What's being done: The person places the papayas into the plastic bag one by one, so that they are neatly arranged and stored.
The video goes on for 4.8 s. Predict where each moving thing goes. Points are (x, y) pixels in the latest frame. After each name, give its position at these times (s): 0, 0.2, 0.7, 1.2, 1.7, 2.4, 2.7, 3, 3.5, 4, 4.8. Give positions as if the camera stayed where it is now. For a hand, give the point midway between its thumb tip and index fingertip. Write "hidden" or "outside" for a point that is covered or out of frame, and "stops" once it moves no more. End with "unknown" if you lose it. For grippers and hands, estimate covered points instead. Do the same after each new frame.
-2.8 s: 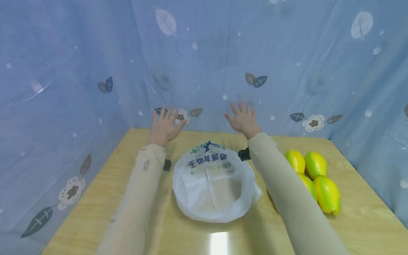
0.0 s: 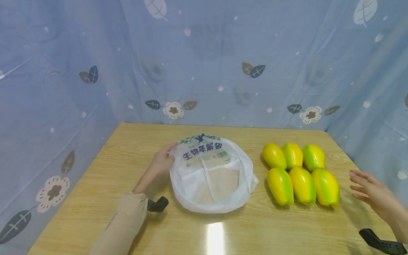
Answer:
yellow-green papaya: (326, 188) (326, 188) (325, 187) (325, 187) (326, 187) (330, 185) (334, 173) (325, 166) (307, 151) (277, 145) (232, 142)
right hand: (352, 170) (347, 175) (338, 179) (337, 180) (338, 180) (345, 179) (348, 167) unknown

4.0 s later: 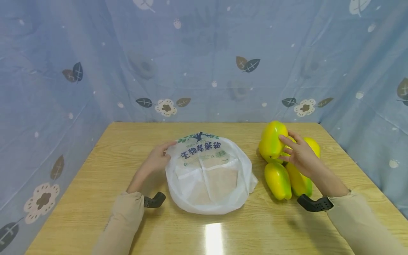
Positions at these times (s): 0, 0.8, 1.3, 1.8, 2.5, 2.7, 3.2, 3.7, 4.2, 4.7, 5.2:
yellow-green papaya: (274, 140) (229, 139) (211, 145) (198, 150) (192, 157) stops
right hand: (285, 133) (236, 131) (216, 137) (202, 141) (195, 149) (195, 150) (195, 152) (200, 149) (228, 141) (256, 132) (291, 133)

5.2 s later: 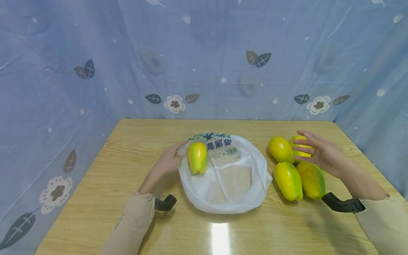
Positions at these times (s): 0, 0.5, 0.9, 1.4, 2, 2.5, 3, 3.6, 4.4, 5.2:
yellow-green papaya: (312, 180) (312, 180) (312, 180) (312, 180) (311, 180) (315, 177) (306, 165) (295, 150) (266, 147) (237, 149)
right hand: (303, 135) (340, 146) (342, 159) (326, 169) (322, 170) (329, 168) unknown

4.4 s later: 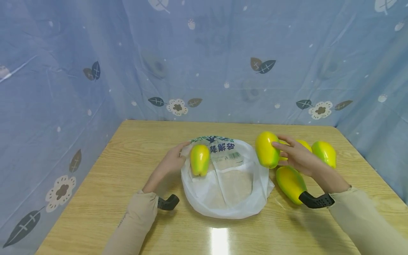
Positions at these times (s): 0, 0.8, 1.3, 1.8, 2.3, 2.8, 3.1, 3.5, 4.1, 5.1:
yellow-green papaya: (268, 149) (239, 151) (227, 155) (221, 158) stops
right hand: (278, 138) (247, 141) (232, 145) (225, 148) (224, 147) (224, 147) (226, 147) (233, 145) (244, 137) (285, 130)

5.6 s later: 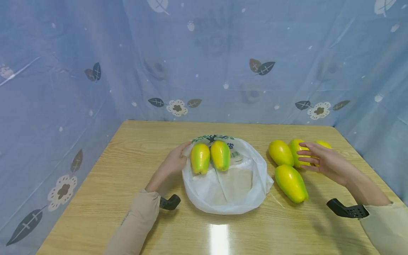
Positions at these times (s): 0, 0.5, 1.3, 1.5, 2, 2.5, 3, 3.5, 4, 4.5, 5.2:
yellow-green papaya: (291, 183) (291, 183) (292, 184) (292, 184) (292, 180) (282, 161) (267, 154) (249, 154) (241, 156) (242, 159) (240, 161)
right hand: (305, 146) (308, 162) (297, 174) (296, 174) (299, 168) (292, 152) (276, 143) (256, 143) (246, 146) (247, 149) (248, 151)

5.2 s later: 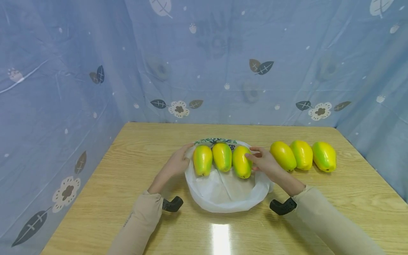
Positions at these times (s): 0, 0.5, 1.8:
right hand: (250, 151) (250, 151) (290, 136)

